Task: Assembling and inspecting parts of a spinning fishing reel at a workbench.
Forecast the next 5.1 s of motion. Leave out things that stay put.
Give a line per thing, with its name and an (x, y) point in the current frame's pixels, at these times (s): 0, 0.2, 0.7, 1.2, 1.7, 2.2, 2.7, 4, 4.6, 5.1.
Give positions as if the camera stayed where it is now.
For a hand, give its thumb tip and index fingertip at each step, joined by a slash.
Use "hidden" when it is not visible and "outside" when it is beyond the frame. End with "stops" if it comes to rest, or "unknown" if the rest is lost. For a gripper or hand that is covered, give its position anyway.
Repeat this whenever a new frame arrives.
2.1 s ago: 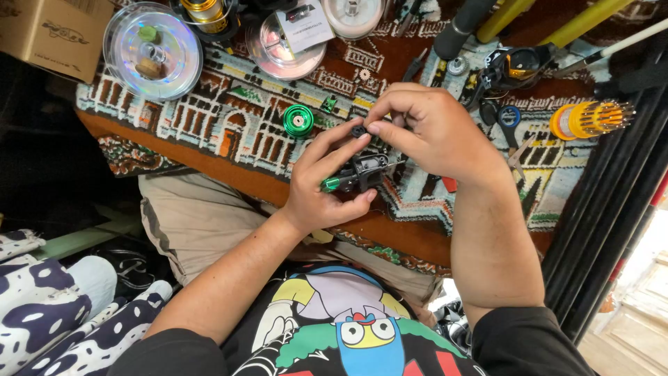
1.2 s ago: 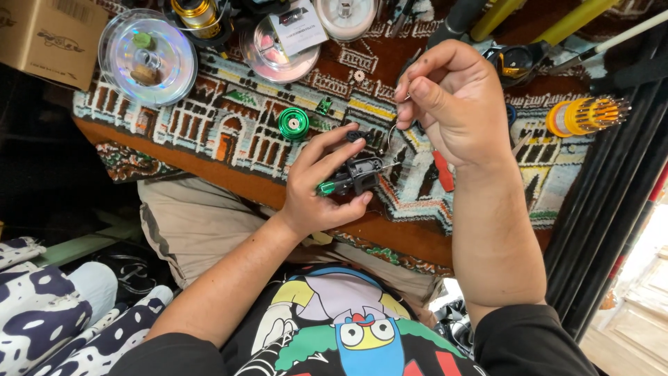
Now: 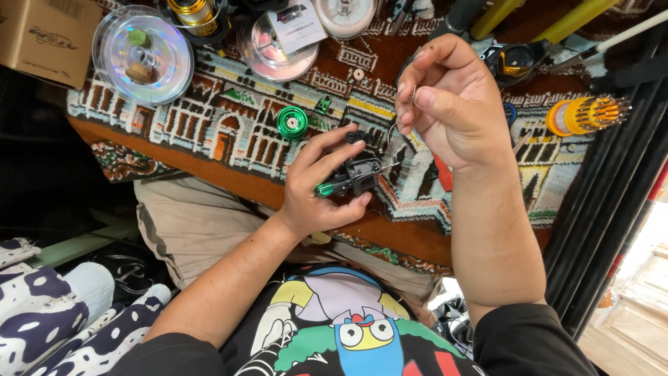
small metal spring pin: (413, 94) (417, 88) (419, 87) (418, 139) hidden hidden hidden hidden hidden hidden
right hand: (422, 98)/(429, 63) (421, 90)/(429, 50) (426, 93)/(431, 39) (424, 141)/(425, 91) (385, 138)/(375, 130) (374, 132)/(360, 123) (373, 129)/(361, 126) (367, 137)/(361, 130) stops

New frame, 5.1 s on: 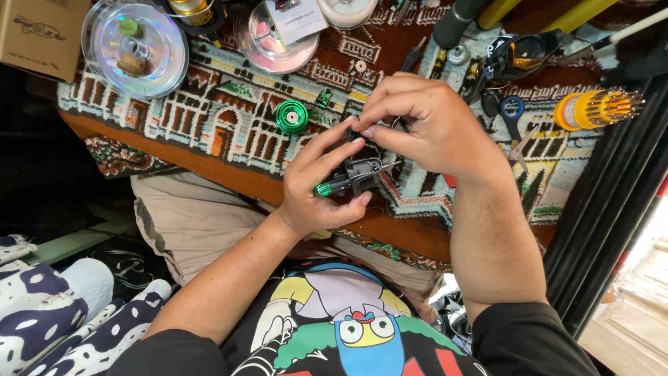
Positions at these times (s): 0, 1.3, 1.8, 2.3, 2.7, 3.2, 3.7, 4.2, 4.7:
right hand: (372, 135)/(360, 127) (371, 130)/(360, 116) (372, 132)/(370, 126) (376, 133)/(374, 130) (377, 132)/(375, 131) (374, 131)/(373, 128) (363, 127)/(363, 114) (359, 124)/(356, 121) (359, 123)/(357, 122)

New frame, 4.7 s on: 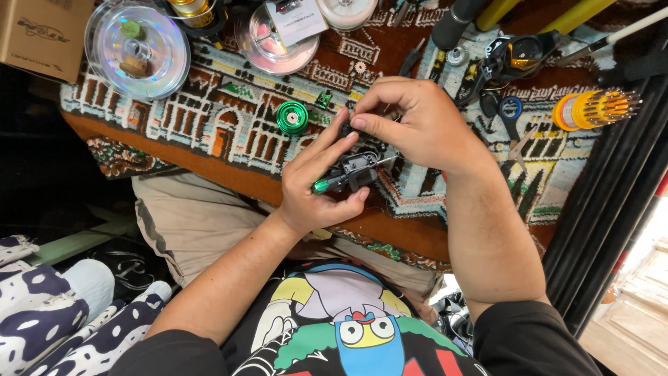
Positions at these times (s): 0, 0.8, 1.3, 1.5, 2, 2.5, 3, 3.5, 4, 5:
right hand: (358, 122)/(356, 122) (363, 123)/(361, 120) (366, 134)/(360, 123) (367, 138)/(359, 123) (361, 131)/(359, 121) (363, 129)/(359, 123) (363, 131)/(358, 123) (361, 131)/(356, 121) (360, 128)/(356, 121) (372, 120)/(359, 119)

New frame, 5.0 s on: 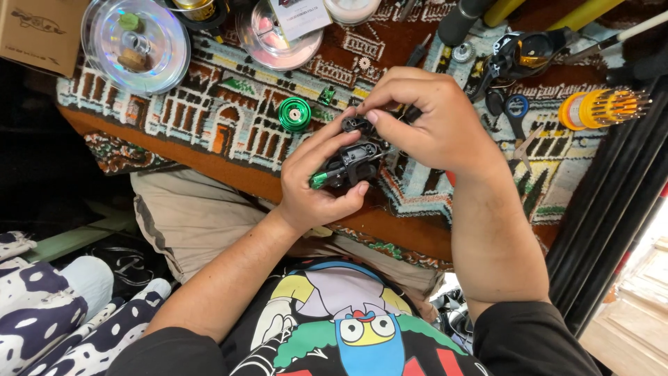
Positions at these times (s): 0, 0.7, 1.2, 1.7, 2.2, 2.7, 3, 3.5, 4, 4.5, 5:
black spinning reel body with green cap: (352, 166) (356, 167) (357, 169) (355, 167) (356, 166) (355, 161) (353, 157) (347, 154) (348, 154) (346, 151) (334, 148)
black bail arm with wire: (356, 124) (360, 132) (361, 134) (367, 125) (367, 121) (364, 116) (359, 116) (357, 113) stops
left hand: (363, 185)/(358, 135) (363, 192)/(363, 147) (365, 191)/(365, 150) (363, 188)/(363, 147) (367, 192)/(367, 143) (365, 177)/(364, 132) (365, 172)/(360, 130) (361, 175)/(355, 127) (359, 178)/(355, 127) (360, 176)/(355, 123) (351, 175)/(350, 124)
right hand: (376, 117)/(363, 115) (374, 134)/(362, 119) (374, 142)/(353, 102) (376, 121)/(362, 106) (381, 116)/(373, 104) (378, 115)/(372, 101) (373, 114)/(369, 101) (371, 116)/(367, 102) (375, 126)/(368, 103) (376, 126)/(363, 105) (374, 119)/(368, 110)

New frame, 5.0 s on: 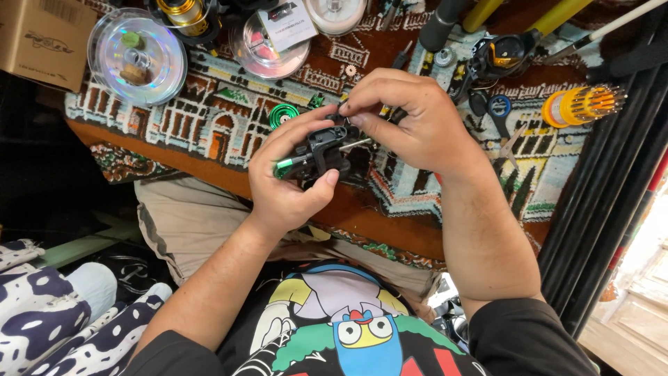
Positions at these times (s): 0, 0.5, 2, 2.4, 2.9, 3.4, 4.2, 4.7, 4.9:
black spinning reel body with green cap: (318, 153) (311, 150) (316, 136) (324, 141) (329, 146) (325, 138) (323, 137) (320, 143) (322, 143)
black bail arm with wire: (338, 115) (335, 110) (369, 125) (364, 134) (369, 144) (357, 143) (347, 140) (356, 141) (361, 142)
left hand: (336, 178)/(333, 129) (332, 173)/(328, 123) (330, 153)/(317, 105) (341, 155)/(326, 112) (336, 152)/(331, 121) (324, 141)/(331, 115) (330, 147)/(324, 111) (333, 152)/(327, 111) (334, 154)/(325, 111)
right hand: (356, 123)/(350, 114) (356, 125)/(349, 116) (380, 127)/(371, 111) (373, 133)/(362, 125) (376, 147)/(367, 134) (364, 141)/(356, 134) (355, 133)/(351, 128) (366, 142)/(365, 129) (368, 139)/(373, 130)

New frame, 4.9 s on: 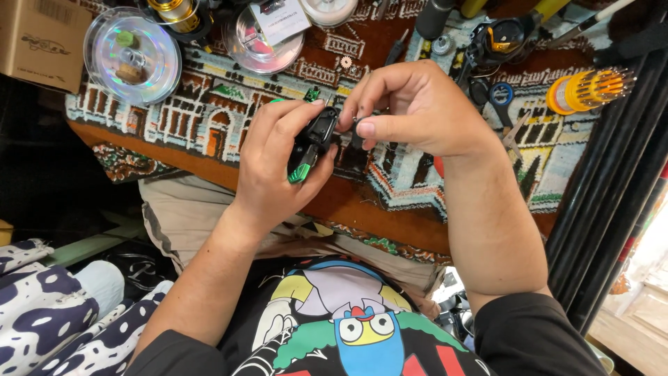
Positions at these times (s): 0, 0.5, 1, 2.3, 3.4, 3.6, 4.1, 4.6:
black spinning reel body with green cap: (317, 137) (318, 133) (311, 139) (296, 115) (285, 121) (281, 110) (322, 124) (338, 127)
black bail arm with wire: (357, 135) (371, 131) (371, 135) (353, 126) (345, 118) (343, 107) (344, 95) (347, 98)
left hand: (330, 147)/(319, 103) (332, 142)/(321, 98) (333, 147)/(330, 101) (337, 136)/(335, 128) (329, 129)/(332, 123) (332, 119)/(323, 106) (341, 137)/(308, 85) (367, 142)/(318, 89)
right hand: (364, 131)/(369, 121) (363, 121)/(367, 117) (362, 123)/(362, 123) (357, 124)/(350, 119) (353, 117)/(345, 116) (353, 108)/(348, 105) (354, 96)/(350, 90) (352, 100)/(352, 101)

